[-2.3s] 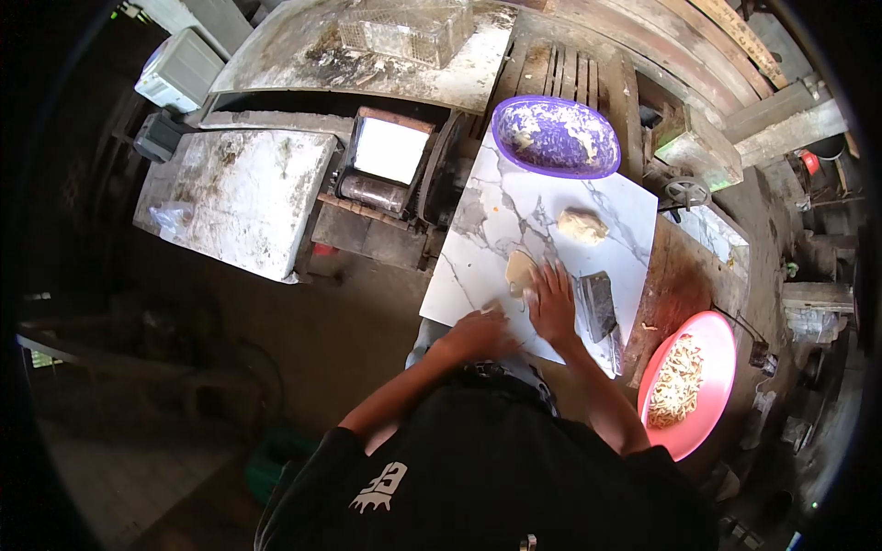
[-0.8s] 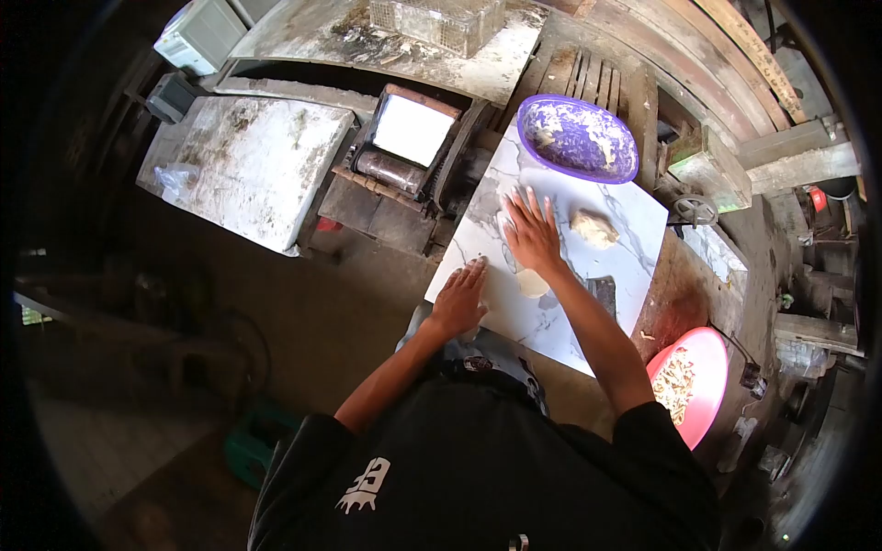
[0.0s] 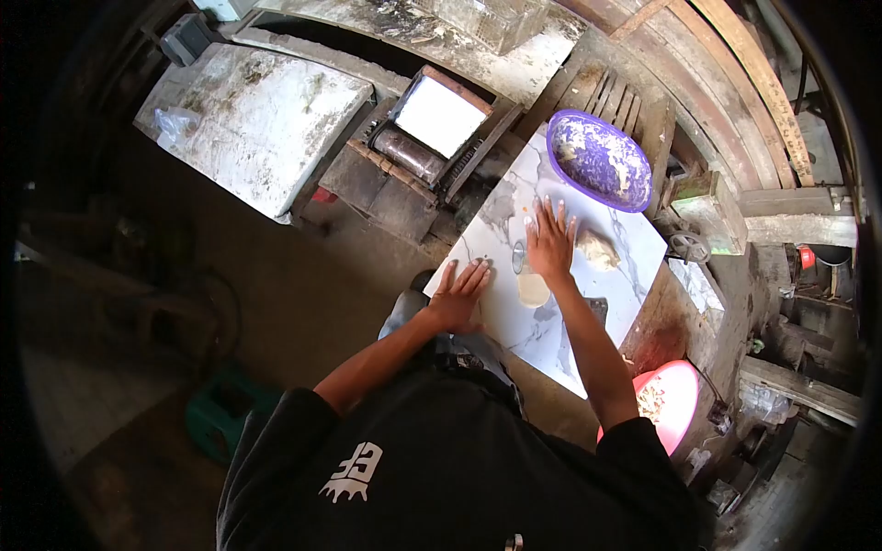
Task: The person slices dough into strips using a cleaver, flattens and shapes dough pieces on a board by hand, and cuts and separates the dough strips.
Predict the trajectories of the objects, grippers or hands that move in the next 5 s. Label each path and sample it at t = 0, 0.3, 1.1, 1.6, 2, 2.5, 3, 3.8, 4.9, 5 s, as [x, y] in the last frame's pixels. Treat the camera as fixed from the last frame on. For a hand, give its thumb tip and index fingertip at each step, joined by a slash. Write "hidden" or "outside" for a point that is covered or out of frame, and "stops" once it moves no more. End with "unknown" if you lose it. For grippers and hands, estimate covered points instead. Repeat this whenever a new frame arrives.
clear drinking glass: [526, 255] [524, 300] [528, 299] [541, 302] [550, 304] hidden hidden hidden hidden hidden
flat oval piece of dough: [533, 287] [531, 276] [533, 276] [530, 288] [529, 278] [514, 288] [514, 288] [514, 288] [529, 275] [530, 274]
right hand: [528, 224]/[536, 201] [520, 317]/[527, 290] [519, 326]/[539, 301] [517, 225]/[532, 200] [534, 332]/[548, 305] [521, 249]/[531, 226] [524, 266]/[527, 247] [518, 223]/[524, 204] [524, 259]/[538, 239] [526, 298]/[545, 273]

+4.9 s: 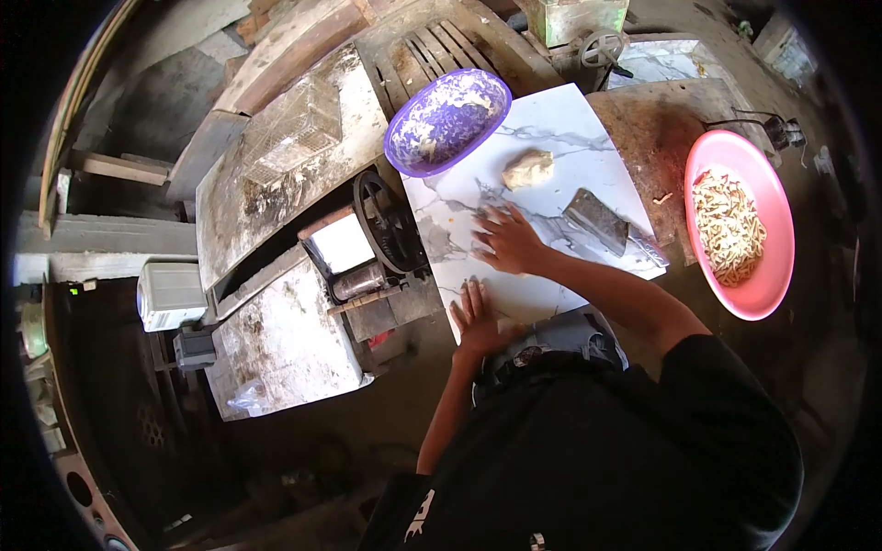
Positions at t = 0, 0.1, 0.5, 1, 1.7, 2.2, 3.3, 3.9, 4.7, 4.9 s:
clear drinking glass: hidden hidden [537, 255] [572, 253] [571, 148] stops
steel cleaver: [601, 225] [601, 225] [601, 225] [601, 225] [601, 225] [599, 223] [586, 259] [549, 251] [518, 237] [515, 237]
left hand: [523, 329]/[479, 285] [523, 324]/[480, 284] [501, 273]/[477, 252] [519, 247]/[491, 228] [591, 292]/[566, 263] [550, 270]/[512, 256] [528, 256]/[485, 241] [529, 255]/[484, 241] unknown
right hand: [477, 257]/[472, 230] [510, 278]/[502, 245] [537, 276]/[522, 255] [582, 275]/[579, 236] [562, 163]/[577, 133] [614, 224]/[626, 199] [612, 288]/[609, 267] [576, 274]/[571, 255] [550, 259]/[546, 238] [548, 258]/[545, 240]

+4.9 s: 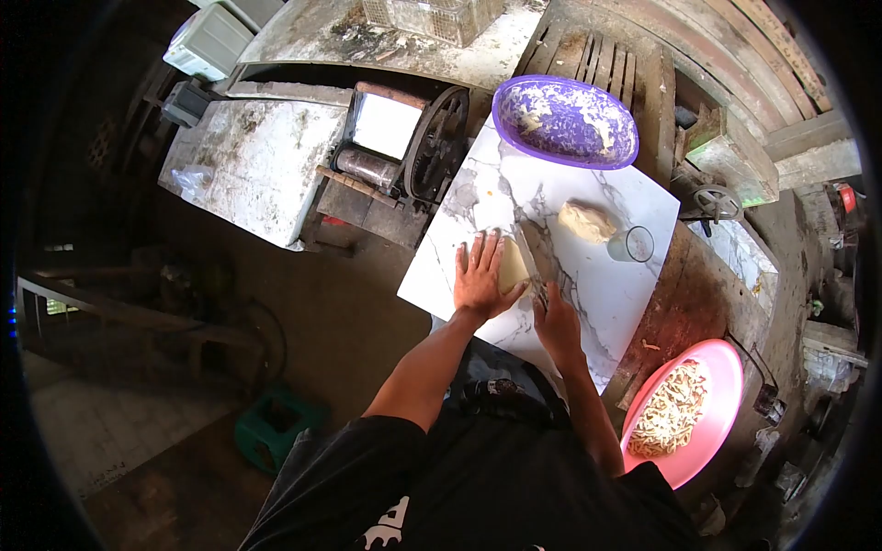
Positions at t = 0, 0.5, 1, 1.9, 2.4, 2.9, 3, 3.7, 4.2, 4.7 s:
steel cleaver: [528, 260] [525, 259] [552, 317] [534, 275] [533, 268] [525, 261] [524, 260] [526, 263] [538, 298] [537, 298]
right hand: [535, 302]/[546, 286] [533, 297]/[546, 280] [554, 364]/[566, 345] [537, 317]/[550, 298] [536, 308]/[547, 295] [532, 301]/[544, 287] [532, 300]/[543, 287] [537, 303]/[547, 293] [549, 353]/[563, 342] [540, 342]/[551, 331]

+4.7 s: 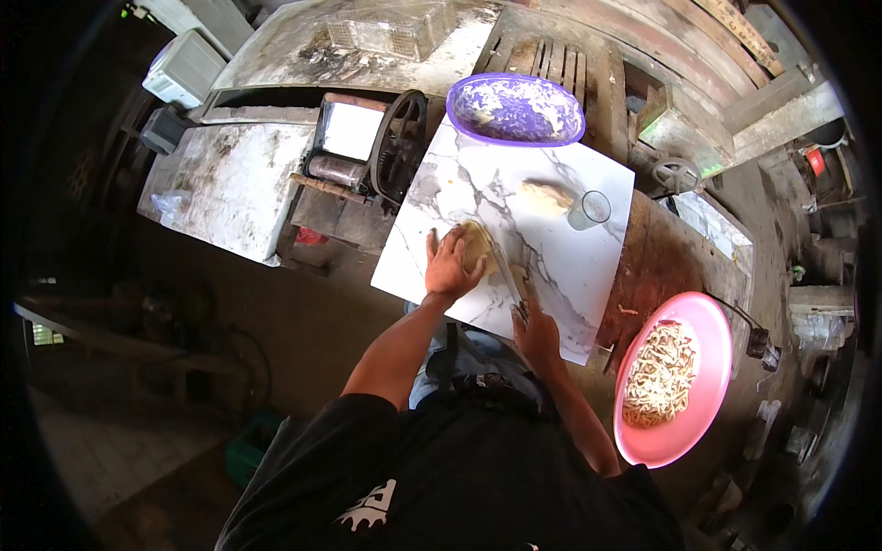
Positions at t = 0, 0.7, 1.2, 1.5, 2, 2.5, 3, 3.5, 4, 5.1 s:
steel cleaver: [506, 273] [491, 242] [484, 238] [483, 235] [495, 259] [525, 305] [514, 290] [495, 255] [486, 243] [495, 263]
right hand: [513, 313]/[524, 302] [499, 277]/[507, 269] [492, 271]/[505, 266] [493, 268]/[504, 264] [510, 303]/[520, 293] [531, 350]/[545, 337] [507, 315]/[520, 303] [499, 291]/[510, 277] [494, 278]/[507, 271] [511, 309]/[518, 297]

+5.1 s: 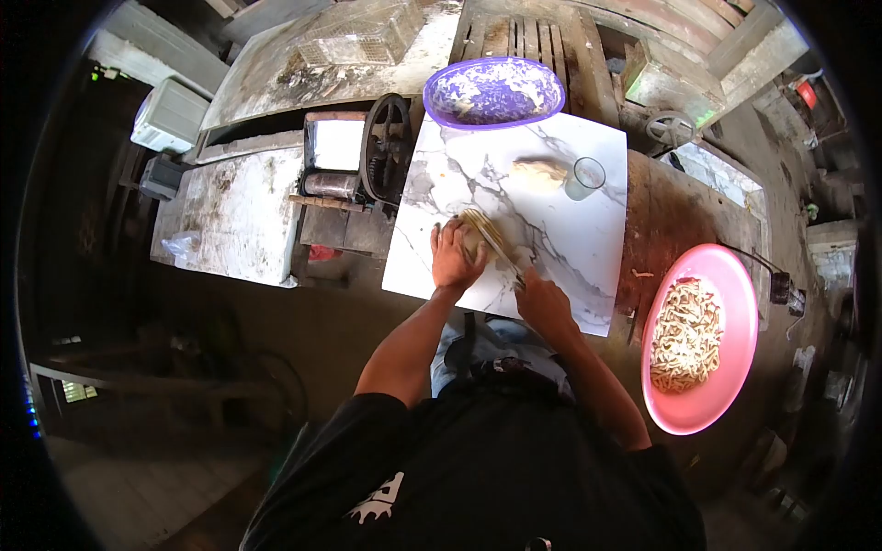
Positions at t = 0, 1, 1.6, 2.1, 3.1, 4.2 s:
steel cleaver: [498, 247] [487, 240] [479, 230] [480, 233] [499, 263] [476, 233]
right hand: [520, 290]/[527, 277] [499, 274]/[512, 265] [492, 260]/[506, 255] [498, 268]/[510, 262] [510, 298]/[522, 288] [490, 266]/[501, 255]

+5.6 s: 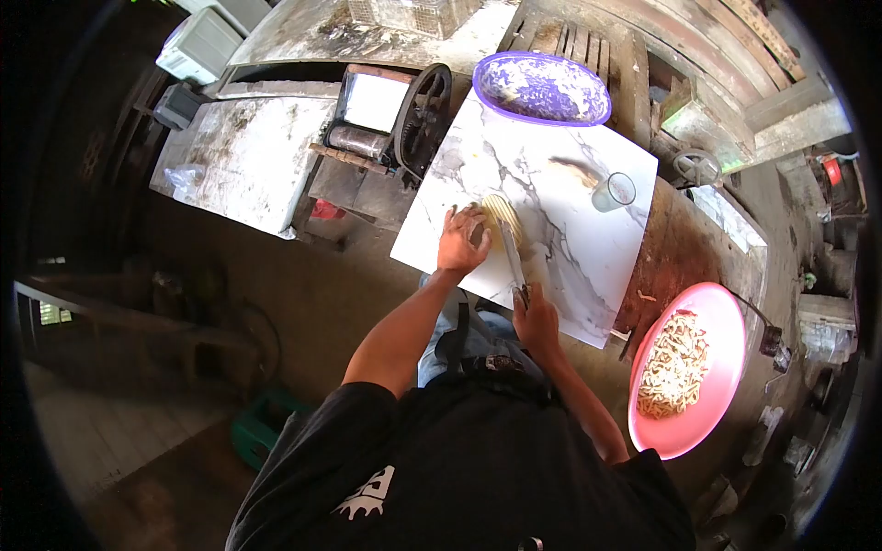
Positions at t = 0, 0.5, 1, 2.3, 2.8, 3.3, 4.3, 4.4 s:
steel cleaver: [511, 258] [499, 222] [492, 215] [504, 252] [497, 227] [492, 220] [516, 275] [514, 272]
right hand: [515, 296]/[526, 288] [503, 257]/[516, 256] [501, 252]/[513, 249] [511, 293]/[524, 289] [502, 261]/[517, 253] [499, 257]/[512, 254] [522, 318]/[534, 312] [519, 314]/[531, 309]

